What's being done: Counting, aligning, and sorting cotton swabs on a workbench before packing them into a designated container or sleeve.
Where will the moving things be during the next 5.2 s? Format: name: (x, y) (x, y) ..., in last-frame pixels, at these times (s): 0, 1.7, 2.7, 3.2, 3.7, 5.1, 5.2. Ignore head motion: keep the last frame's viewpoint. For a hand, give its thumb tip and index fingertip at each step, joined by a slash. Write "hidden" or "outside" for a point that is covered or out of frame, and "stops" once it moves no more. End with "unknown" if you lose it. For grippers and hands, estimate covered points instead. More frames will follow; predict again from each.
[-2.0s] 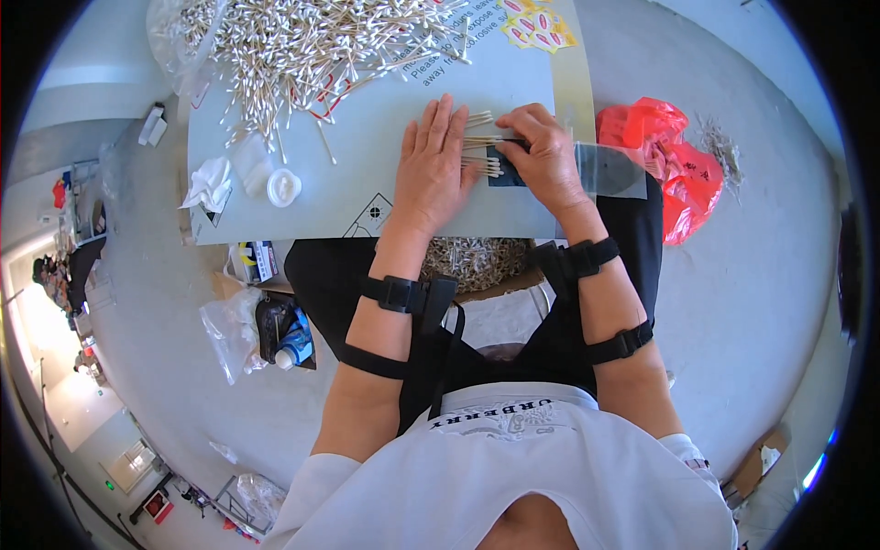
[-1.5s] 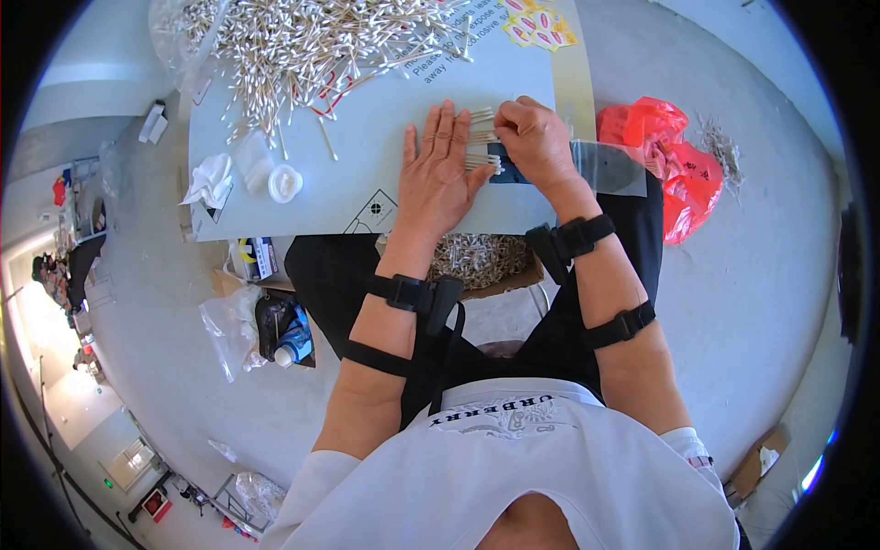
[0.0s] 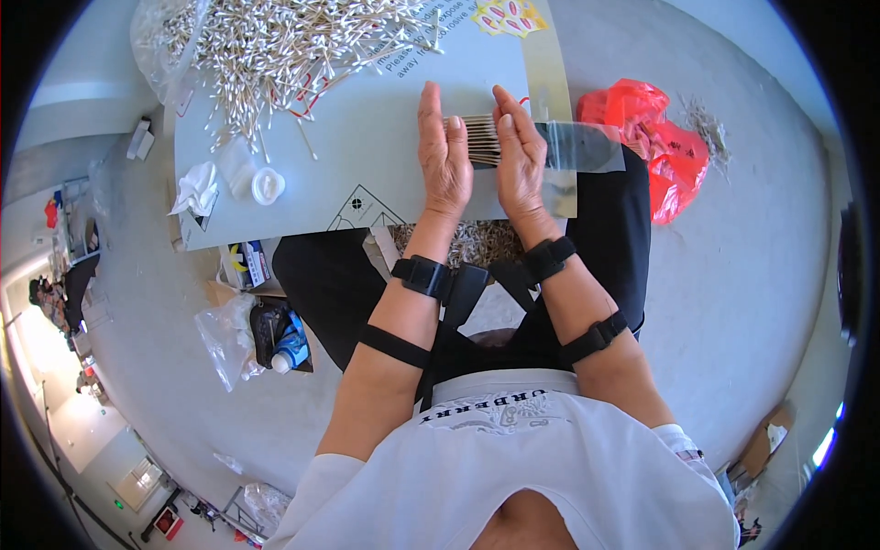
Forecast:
right hand: (505, 115)/(502, 88) (507, 133)/(514, 136) (540, 142)/(544, 150) (479, 230)/(481, 232) (479, 218)/(483, 220) (523, 106)/(510, 89) (511, 109)/(506, 90)

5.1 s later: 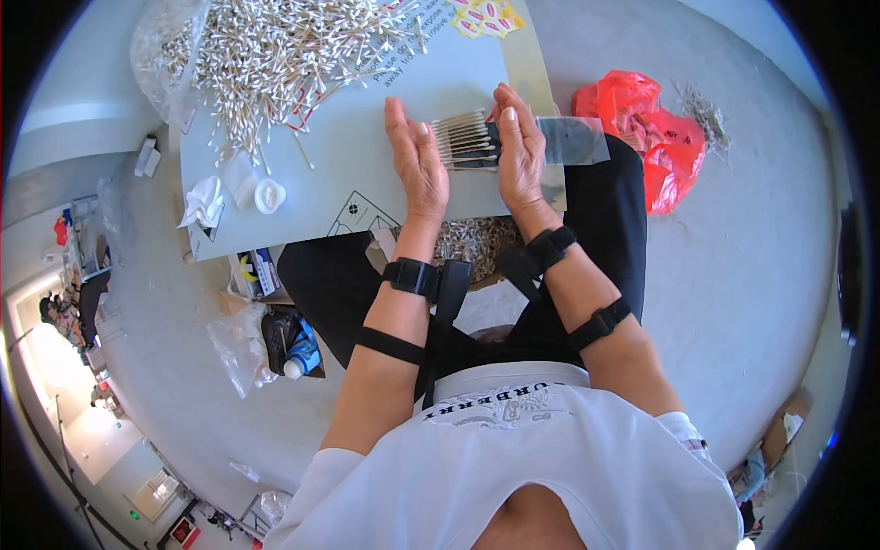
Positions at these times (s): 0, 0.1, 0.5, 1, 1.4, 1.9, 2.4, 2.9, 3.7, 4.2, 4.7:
row of cotton swabs: (463, 140) (467, 136) (464, 137) (464, 135) (471, 135) (452, 116) (470, 133) (465, 135) (466, 136) (471, 135) (485, 137)
left hand: (427, 122)/(396, 98) (432, 117)/(407, 94) (458, 167)/(440, 117) (478, 186)/(444, 131) (464, 181)/(442, 128) (446, 139)/(428, 102) (480, 157)/(465, 103) (440, 127)/(406, 96) (475, 173)/(443, 123) (470, 153)/(442, 105) (464, 115)/(442, 86)
right hand: (507, 104)/(495, 89) (495, 108)/(490, 89) (496, 153)/(494, 138) (491, 166)/(496, 161) (496, 159)/(496, 153) (455, 154)/(462, 146) (490, 141)/(485, 143) (510, 109)/(502, 96) (496, 153)/(496, 150) (506, 121)/(505, 111) (505, 115)/(503, 95)

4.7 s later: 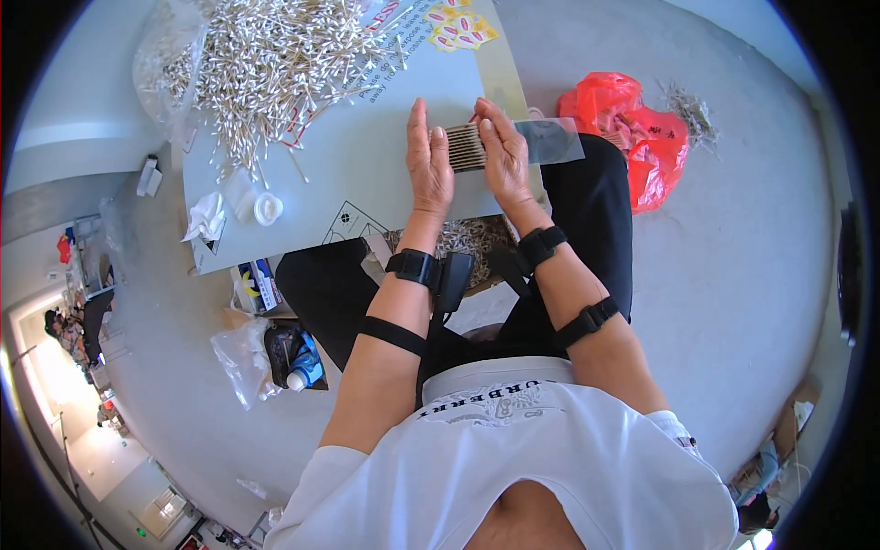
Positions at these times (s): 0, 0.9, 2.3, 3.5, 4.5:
row of cotton swabs: (463, 146) (467, 148) (498, 145) (499, 143) (521, 139)
left hand: (441, 126)/(420, 101) (477, 176)/(456, 129) (515, 177)/(485, 128) (463, 141)/(436, 119) (522, 137)/(488, 99)
right hand: (481, 123)/(478, 105) (520, 141)/(523, 139) (512, 141)/(520, 142) (527, 143)/(531, 142) (543, 123)/(532, 131)

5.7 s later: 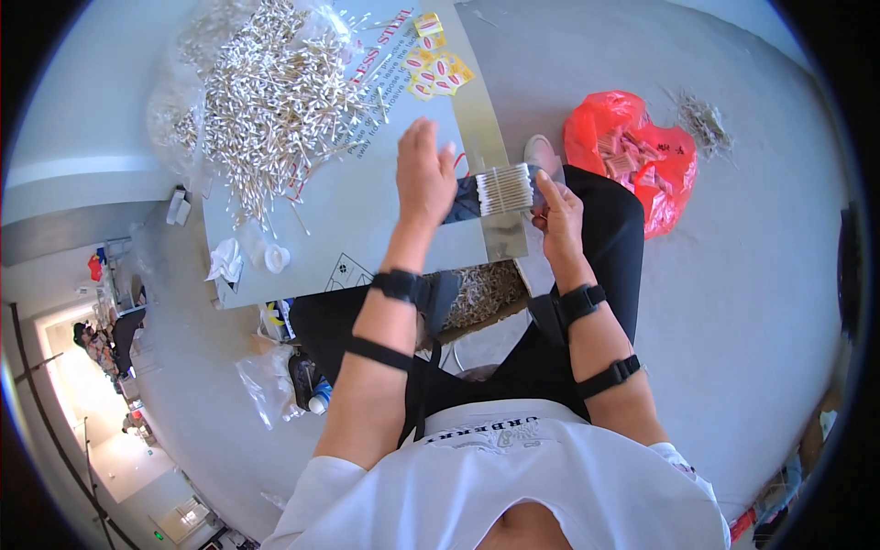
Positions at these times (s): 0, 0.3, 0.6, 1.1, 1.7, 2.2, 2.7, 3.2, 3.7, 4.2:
small yellow paper label: (421, 87) (422, 85) (422, 83) (414, 89) (415, 103) (479, 194) (471, 187) (480, 190) (487, 193) (496, 189)
left hand: (452, 147)/(433, 124) (439, 69)/(421, 62) (436, 83)/(420, 75) (413, 84)/(410, 83) (404, 95)/(406, 99) (459, 185)/(456, 189) (452, 178)/(448, 182) (460, 180)/(456, 184) (467, 182)/(465, 185) (474, 183)/(471, 176)
right hand: (534, 175)/(531, 191) (534, 173)/(530, 192) (528, 179)/(525, 194) (516, 188)/(519, 194) (521, 177)/(522, 187) (515, 177)/(513, 181) (515, 176)/(511, 177) (515, 176)/(511, 178) (521, 162)/(513, 167) unknown

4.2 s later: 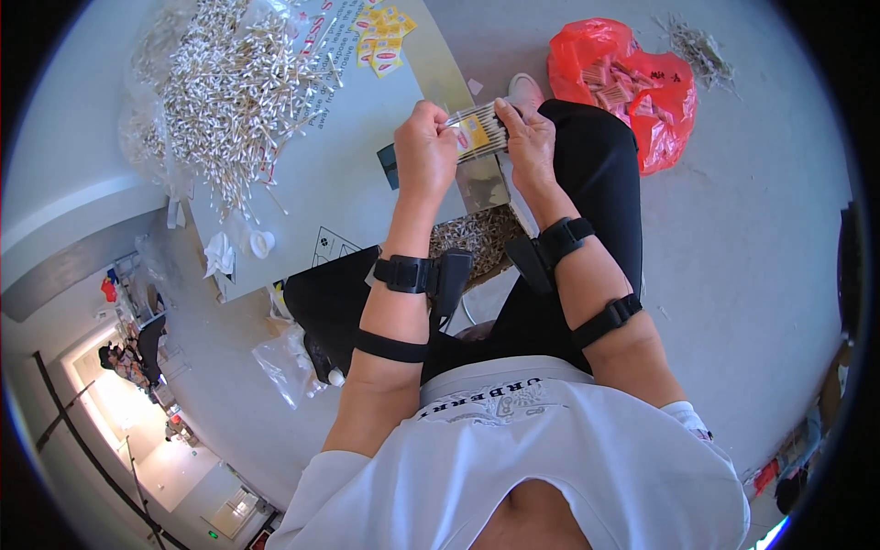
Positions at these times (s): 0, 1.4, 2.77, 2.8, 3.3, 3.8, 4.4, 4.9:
small bunch of cotton swabs: hidden hidden (326, 128) (330, 129) (354, 145) (355, 163) (354, 148) (348, 155)
left hand: (448, 130)/(444, 124) (495, 166)/(457, 114) (326, 200)/(317, 191) (329, 199)/(322, 190) (345, 159)/(332, 132) (333, 124)/(330, 118) (356, 166)/(337, 141) (312, 157)/(296, 143)

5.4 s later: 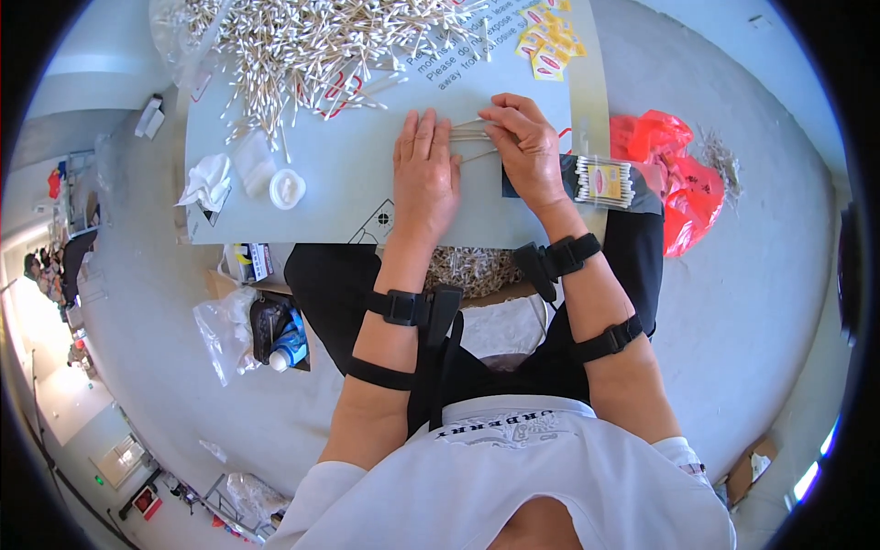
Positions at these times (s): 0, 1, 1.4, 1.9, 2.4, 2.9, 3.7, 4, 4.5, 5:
small bunch of cotton swabs: (469, 139) (466, 147) (470, 149) (468, 152) (480, 151) (480, 156) (479, 147) (480, 146) stops
left hand: (449, 158)/(446, 122) (448, 157)/(444, 140) (450, 152)/(444, 138) (453, 149)/(446, 134) (473, 162)/(464, 142) (470, 167)/(464, 147) (487, 163)/(465, 114) unknown
right hand: (494, 125)/(486, 111) (493, 139)/(496, 130) (492, 148)/(497, 147) (493, 148)/(495, 148) (503, 81)/(516, 77) (503, 66)/(509, 71) (453, 41)/(475, 41) (457, 30)/(479, 39) (481, 98)/(490, 93) (458, 34)/(467, 25)

